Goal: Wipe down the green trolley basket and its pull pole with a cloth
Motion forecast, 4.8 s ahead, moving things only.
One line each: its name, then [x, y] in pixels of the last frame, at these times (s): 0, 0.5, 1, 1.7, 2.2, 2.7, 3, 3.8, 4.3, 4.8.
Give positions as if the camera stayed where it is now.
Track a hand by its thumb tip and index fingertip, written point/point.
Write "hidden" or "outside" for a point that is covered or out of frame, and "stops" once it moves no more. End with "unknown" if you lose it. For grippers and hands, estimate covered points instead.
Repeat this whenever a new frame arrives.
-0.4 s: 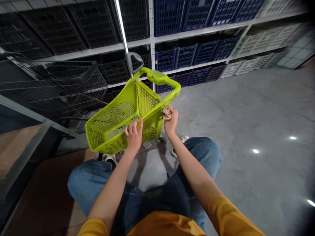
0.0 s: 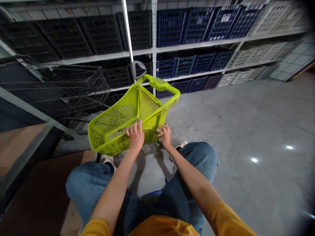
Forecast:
green plastic shopping trolley: [130, 119] [130, 119] [130, 123] [131, 124] [130, 123] [127, 125] [129, 126] [130, 126] [131, 128] [132, 129]
beige cloth: [160, 132] [168, 106] [165, 111] [176, 108] [172, 122] [165, 121] [181, 103] [173, 112] [169, 120] [191, 98]
left hand: [142, 132]/[140, 121] [144, 130]/[141, 121] [143, 132]/[143, 123] [145, 134]/[145, 125] [146, 136]/[145, 127] [148, 136]/[146, 126] [149, 137]/[147, 127] [150, 138]/[148, 128] [152, 141]/[151, 130] [153, 141]/[153, 130]
right hand: [161, 132]/[160, 129] [167, 107]/[166, 103] [167, 114]/[163, 111] [177, 111]/[175, 105] [164, 126]/[173, 116] [160, 125]/[168, 115] [181, 103]/[190, 93] [173, 109]/[169, 105] [168, 119]/[167, 116] [195, 96]/[192, 95]

